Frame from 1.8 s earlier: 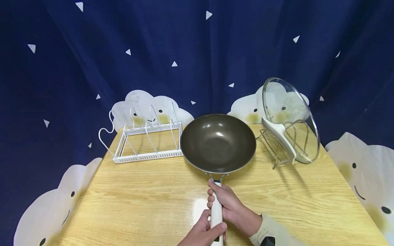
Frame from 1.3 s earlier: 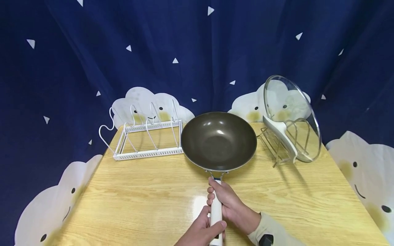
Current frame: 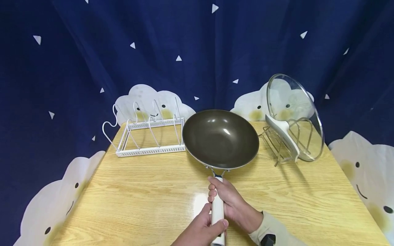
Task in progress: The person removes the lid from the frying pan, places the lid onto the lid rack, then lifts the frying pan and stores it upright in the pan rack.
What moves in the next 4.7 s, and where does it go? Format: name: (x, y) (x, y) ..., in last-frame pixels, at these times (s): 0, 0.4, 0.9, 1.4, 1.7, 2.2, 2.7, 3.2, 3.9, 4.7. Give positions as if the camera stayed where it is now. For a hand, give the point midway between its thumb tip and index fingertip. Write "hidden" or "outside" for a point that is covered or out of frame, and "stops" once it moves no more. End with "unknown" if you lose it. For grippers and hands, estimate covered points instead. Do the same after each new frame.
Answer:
white frying pan with dark interior: (220, 140) (221, 137) (219, 132) (218, 125) (214, 120) (208, 109) (200, 100) (193, 93) (186, 89) (175, 75)
left hand: (226, 218) (224, 218) (221, 210) (219, 204) (216, 201) (211, 191) (205, 184) (199, 179) (194, 174) (188, 168)
right hand: (213, 179) (212, 177) (208, 172) (207, 165) (204, 162) (199, 151) (193, 145) (186, 138) (181, 136) (175, 129)

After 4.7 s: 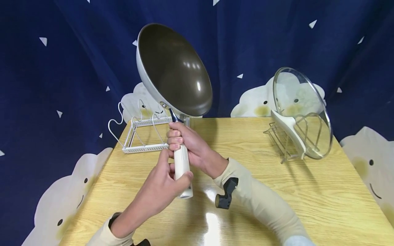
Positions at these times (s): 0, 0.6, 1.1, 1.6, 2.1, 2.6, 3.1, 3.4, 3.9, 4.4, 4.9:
white frying pan with dark interior: (174, 72) (164, 68) (160, 63) (157, 60) (156, 61) (153, 62) (154, 65) (155, 70) (155, 75) (156, 81) (158, 84)
left hand: (187, 167) (183, 164) (181, 161) (176, 159) (175, 159) (175, 158) (175, 159) (176, 160) (177, 162) (178, 162) (179, 164)
right hand: (174, 128) (169, 125) (166, 121) (161, 119) (160, 120) (159, 122) (159, 123) (161, 125) (161, 127) (163, 130) (165, 132)

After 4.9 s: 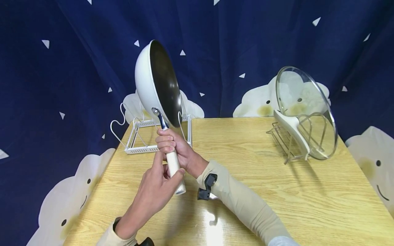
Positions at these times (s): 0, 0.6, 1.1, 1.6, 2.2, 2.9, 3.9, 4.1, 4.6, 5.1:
white frying pan with dark interior: (158, 85) (160, 87) (162, 89) (164, 92) (166, 97) (166, 100) (168, 103) (168, 103) stops
left hand: (180, 165) (180, 166) (182, 165) (185, 166) (187, 170) (187, 173) (188, 176) (189, 176) stops
right hand: (166, 133) (167, 134) (168, 135) (171, 136) (173, 140) (173, 142) (176, 145) (176, 145) (177, 146) (177, 148)

